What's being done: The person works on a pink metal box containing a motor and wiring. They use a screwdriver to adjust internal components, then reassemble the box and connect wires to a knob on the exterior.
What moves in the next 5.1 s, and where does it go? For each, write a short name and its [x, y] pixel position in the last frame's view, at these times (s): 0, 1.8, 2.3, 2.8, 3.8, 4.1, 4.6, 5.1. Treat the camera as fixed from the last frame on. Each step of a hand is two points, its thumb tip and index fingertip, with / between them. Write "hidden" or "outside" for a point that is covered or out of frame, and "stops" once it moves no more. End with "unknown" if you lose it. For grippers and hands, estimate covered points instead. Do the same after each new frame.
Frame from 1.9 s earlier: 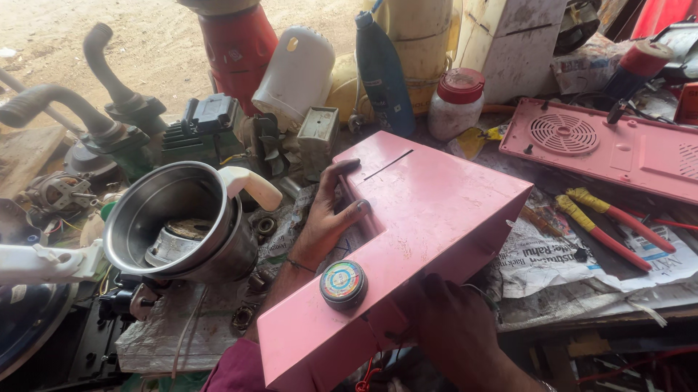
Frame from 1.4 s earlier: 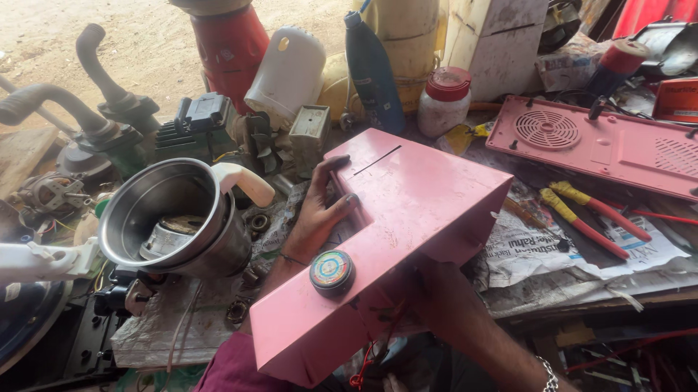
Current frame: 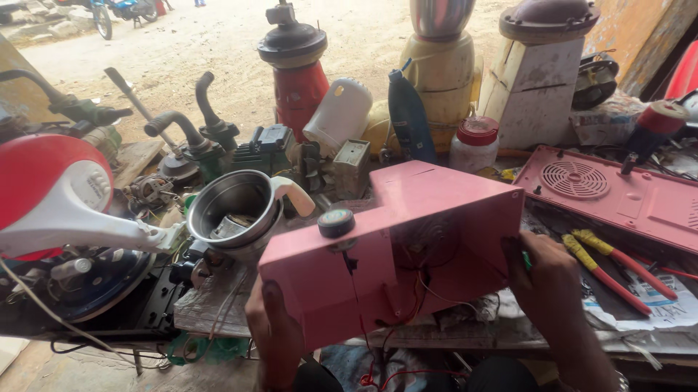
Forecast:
pink box with knob and wiring: [398, 248] [426, 239] stops
green-handled screwdriver: [526, 259] hidden hidden [541, 279] stops
left hand: [267, 283]/[290, 260] [403, 321]/[400, 308] unknown

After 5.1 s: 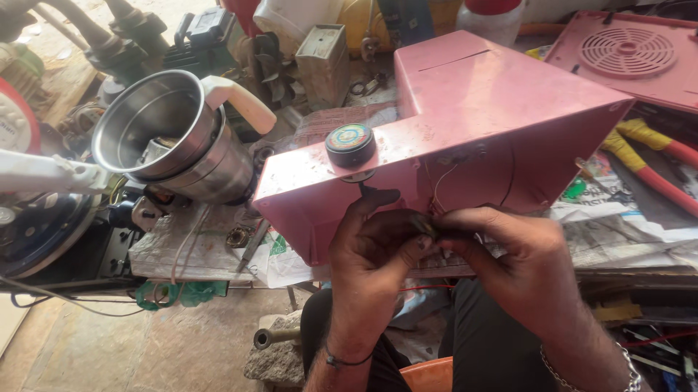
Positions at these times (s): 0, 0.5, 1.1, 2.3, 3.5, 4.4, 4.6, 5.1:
left hand: [423, 239]/[401, 196] [393, 238]/[389, 219] [364, 195]/[365, 180] [348, 193]/[344, 175] [347, 209]/[333, 198] [338, 198]/[325, 138] [337, 197]/[324, 139] [330, 200]/[323, 143]
right hand: [449, 242]/[444, 219] [428, 232]/[420, 200] [385, 200]/[376, 184] [365, 190]/[365, 179] [352, 193]/[362, 186] [434, 212]/[426, 194] [401, 271]/[391, 248] [406, 284]/[405, 265]

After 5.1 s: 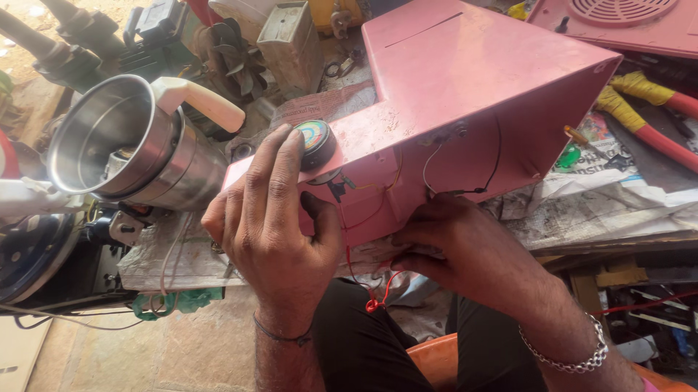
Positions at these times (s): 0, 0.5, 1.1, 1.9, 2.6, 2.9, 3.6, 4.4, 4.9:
pink box with knob and wiring: [420, 131] [421, 128] [421, 129] [421, 130] [423, 129] [423, 130] [422, 128] [422, 128] [394, 134]
left hand: [311, 195]/[293, 137] [302, 205]/[290, 137] [310, 189]/[286, 137] [308, 188]/[288, 136] [307, 183]/[291, 135] [308, 182]/[291, 135] [324, 205]/[318, 197] [307, 188]/[312, 173] [294, 180]/[293, 164]
right hand: [402, 271]/[399, 251] [361, 247]/[359, 230] [360, 220]/[367, 203] [332, 206]/[332, 187] [330, 205]/[332, 191] [344, 206]/[348, 193] [346, 203]/[339, 191] [454, 170]/[474, 151] [419, 120]/[413, 92]

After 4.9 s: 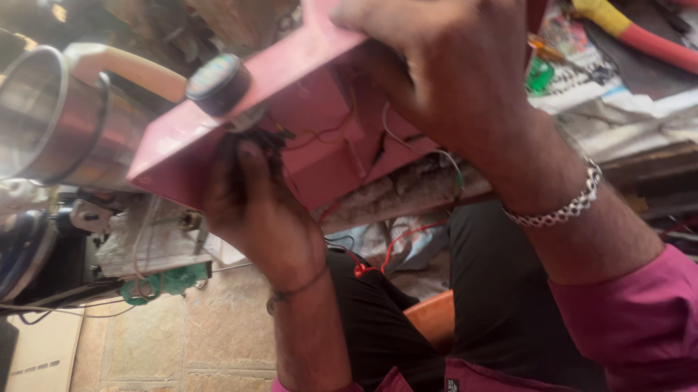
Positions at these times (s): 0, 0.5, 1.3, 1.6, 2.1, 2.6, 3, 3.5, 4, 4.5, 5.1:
pink box with knob and wiring: [344, 76] [351, 65] [358, 59] [358, 56] [360, 65] [355, 63] stops
left hand: [250, 146]/[247, 128] [252, 138]/[251, 120] [272, 141]/[281, 131] [280, 142]/[286, 126] [297, 136]/[303, 116] [291, 127]/[303, 114] [303, 163]/[306, 148] [420, 234]/[417, 202] [446, 204]/[447, 178] [337, 183]/[315, 170] [282, 131]/[287, 127]
right hand: [370, 57]/[356, 23] [373, 48]/[357, 22] [446, 17]/outside [465, 9]/outside [485, 130]/[468, 112] [492, 124]/[480, 111] [497, 124]/[501, 113] [522, 105]/[512, 87] [527, 138]/[509, 111] [411, 165]/[406, 145] [290, 113]/[282, 103]

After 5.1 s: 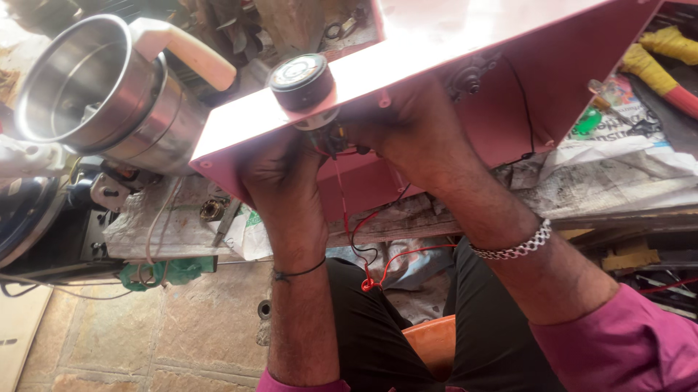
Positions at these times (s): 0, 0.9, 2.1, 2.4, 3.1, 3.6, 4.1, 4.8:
pink box with knob and wiring: [420, 76] [420, 76] [420, 76] [421, 80] [421, 84] [416, 81] [411, 89] [411, 86]
left hand: [317, 135]/[323, 132] [318, 133]/[317, 121] [320, 145]/[314, 128] [320, 141]/[321, 134] [312, 144]/[310, 139] [313, 147]/[316, 144] [313, 150]/[315, 150] [311, 153]/[314, 149]
right hand: [331, 119]/[326, 108] [323, 117]/[315, 109] [370, 120]/[374, 109] [378, 102]/[383, 64] [370, 101]/[374, 75] [360, 101]/[368, 75] [356, 104]/[364, 75] [365, 108]/[368, 77]

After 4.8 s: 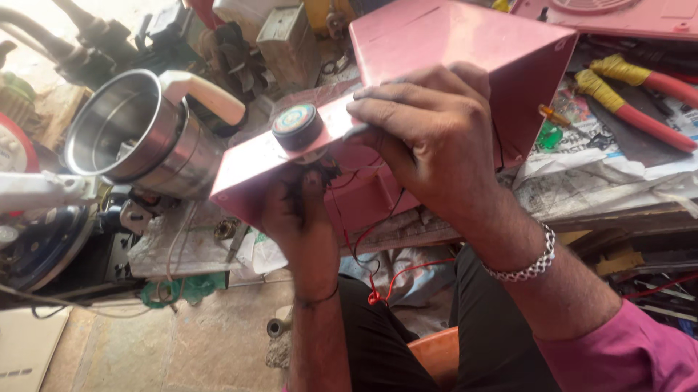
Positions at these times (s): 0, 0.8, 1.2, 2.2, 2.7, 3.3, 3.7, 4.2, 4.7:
left hand: [313, 175]/[315, 171] [313, 167]/[326, 161] [311, 168]/[321, 163] [304, 172]/[318, 168] [300, 179]/[304, 168] [308, 181]/[318, 173] [295, 182]/[302, 168] [309, 176]/[314, 172] [308, 176]/[315, 181]
right hand: [356, 134]/[357, 109] [358, 132]/[360, 108] [353, 129]/[356, 106] [347, 134]/[348, 108] [339, 138]/[346, 108] [350, 137]/[353, 114] [355, 139]/[358, 115] [363, 139]/[358, 113] [351, 135]/[352, 112]

